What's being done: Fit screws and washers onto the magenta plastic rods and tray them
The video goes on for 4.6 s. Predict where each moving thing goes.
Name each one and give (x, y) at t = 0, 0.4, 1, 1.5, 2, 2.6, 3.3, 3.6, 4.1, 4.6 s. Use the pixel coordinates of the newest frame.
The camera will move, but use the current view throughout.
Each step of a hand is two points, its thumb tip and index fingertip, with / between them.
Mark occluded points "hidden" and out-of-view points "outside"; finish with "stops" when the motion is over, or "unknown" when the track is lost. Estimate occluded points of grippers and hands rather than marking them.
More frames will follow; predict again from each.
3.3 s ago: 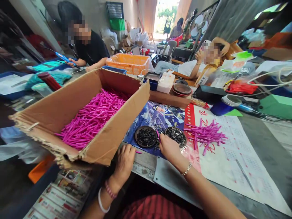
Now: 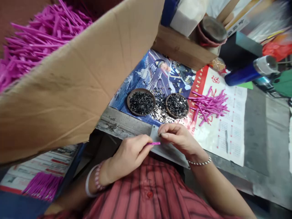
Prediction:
magenta plastic rod: (155, 144) (159, 146) (160, 147) (160, 147) (164, 147) (170, 146) (167, 138) (168, 136) (171, 136) (169, 136)
left hand: (152, 145)/(153, 148) (154, 146)/(154, 148) (155, 149)/(153, 152) (155, 148)/(153, 151) (164, 153)/(168, 148) (170, 146)/(169, 146) (168, 140)/(168, 139) (169, 138)/(169, 137) (174, 138)/(171, 138) (171, 139)/(168, 137)
right hand: (161, 134)/(162, 136) (164, 143)/(165, 144) (165, 146)/(167, 150) (163, 151)/(159, 149) (166, 151)/(166, 152) (181, 128)/(179, 130) (183, 137)/(180, 136) (180, 140)/(174, 138) (177, 142)/(175, 135) (174, 139)/(173, 141)

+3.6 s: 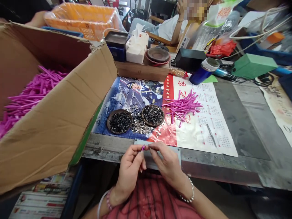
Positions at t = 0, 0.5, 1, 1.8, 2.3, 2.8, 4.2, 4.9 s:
magenta plastic rod: (143, 148) (143, 148) (142, 148) (146, 151) (145, 153) (145, 154) (143, 154) (143, 159)
left hand: (143, 150)/(145, 149) (143, 149)/(145, 150) (143, 150)/(144, 150) (145, 156)/(146, 155) (143, 160)/(146, 158) (143, 162)/(146, 159) (139, 161)/(141, 157) (141, 166)/(144, 164)
right hand: (152, 149)/(147, 149) (151, 152)/(145, 146) (147, 150)/(147, 152) (145, 152)/(148, 153) (147, 155)/(143, 154) (147, 157)/(144, 156) (143, 157)/(141, 156) (144, 160)/(140, 162)

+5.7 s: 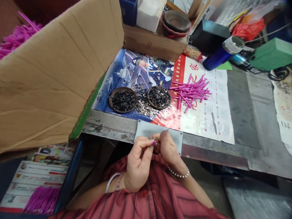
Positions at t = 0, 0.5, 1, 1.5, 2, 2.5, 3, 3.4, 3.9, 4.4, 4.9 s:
magenta plastic rod: (155, 143) (153, 139) (152, 139) (151, 138) (150, 139) (152, 144) (156, 141) (158, 139) (161, 137) hidden hidden
left hand: (150, 147)/(154, 143) (149, 145)/(153, 144) (150, 144)/(154, 143) (148, 144)/(151, 141) (147, 146)/(150, 143) (150, 148)/(154, 146) (138, 133)/(145, 133) (146, 132)/(151, 134) (161, 140)/(161, 138) (158, 143)/(157, 141) (157, 145)/(156, 143)
right hand: (165, 132)/(159, 150) (152, 140)/(154, 151) (153, 139)/(154, 149) (151, 139)/(150, 141) (152, 139)/(148, 143) (156, 140)/(154, 147) (183, 132)/(177, 139) (195, 143)/(190, 150) (165, 144)/(165, 147) (161, 136)/(158, 146) (158, 136)/(159, 149)

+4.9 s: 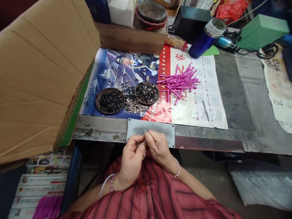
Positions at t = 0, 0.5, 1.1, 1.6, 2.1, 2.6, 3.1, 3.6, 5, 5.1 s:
magenta plastic rod: hidden hidden (144, 139) (142, 140) (143, 143) (139, 141) (127, 147) (83, 168) outside hidden
left hand: (145, 142)/(145, 140) (144, 142)/(144, 140) (143, 143)/(146, 138) (137, 143)/(141, 141) (138, 146)/(142, 146) (135, 144)/(138, 145) (125, 151)/(128, 148) (81, 172)/(84, 169) (28, 218)/(29, 217) outside/(27, 215)
right hand: (145, 133)/(149, 145) (146, 135)/(147, 145) (175, 123)/(160, 141) (149, 134)/(147, 137) (147, 138)/(148, 145) (142, 136)/(145, 143) (132, 140)/(134, 145) (112, 161)/(118, 162) (102, 183)/(109, 185) (102, 181)/(109, 184)

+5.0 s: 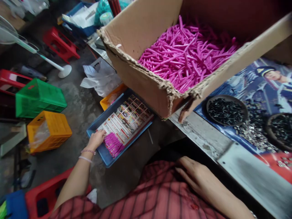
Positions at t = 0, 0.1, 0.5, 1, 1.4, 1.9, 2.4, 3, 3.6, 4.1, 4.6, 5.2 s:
magenta plastic rod: hidden hidden hidden hidden hidden outside outside outside (264, 168) (237, 148) (233, 141) (253, 149)
left hand: (107, 134)/(107, 133) (107, 132)/(109, 131) (169, 143)/(180, 146) outside outside outside outside (288, 192)/(285, 198) (265, 169)/(269, 176) (244, 150)/(239, 157) (236, 142)/(235, 149) (255, 148)/(249, 154)
right hand: (178, 167)/(181, 174) (179, 166)/(181, 173) (221, 178)/(215, 180) outside outside outside outside outside outside outside (284, 97)/(287, 101) outside

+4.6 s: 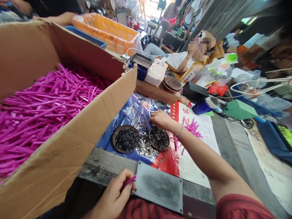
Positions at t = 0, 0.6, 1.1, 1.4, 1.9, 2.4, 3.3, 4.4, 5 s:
magenta plastic rod: (131, 180) (139, 182) (157, 199) (162, 207) (160, 210) (155, 211) (157, 187) (159, 179) (166, 182)
left hand: (132, 180)/(133, 187) (138, 183)/(140, 188) (155, 203)/(153, 204) (160, 211)/(156, 210) (159, 215)/(155, 213) (153, 213)/(149, 218) (155, 190)/(159, 186) (162, 184)/(160, 178) (168, 189)/(166, 182)
right hand: (152, 121)/(153, 124) (157, 135)/(159, 138) (163, 199)/(166, 200) (168, 205)/(170, 206) (168, 209)/(171, 213) (161, 215)/(160, 218) (174, 160)/(170, 159) (165, 183)/(160, 179) (168, 185)/(167, 185)

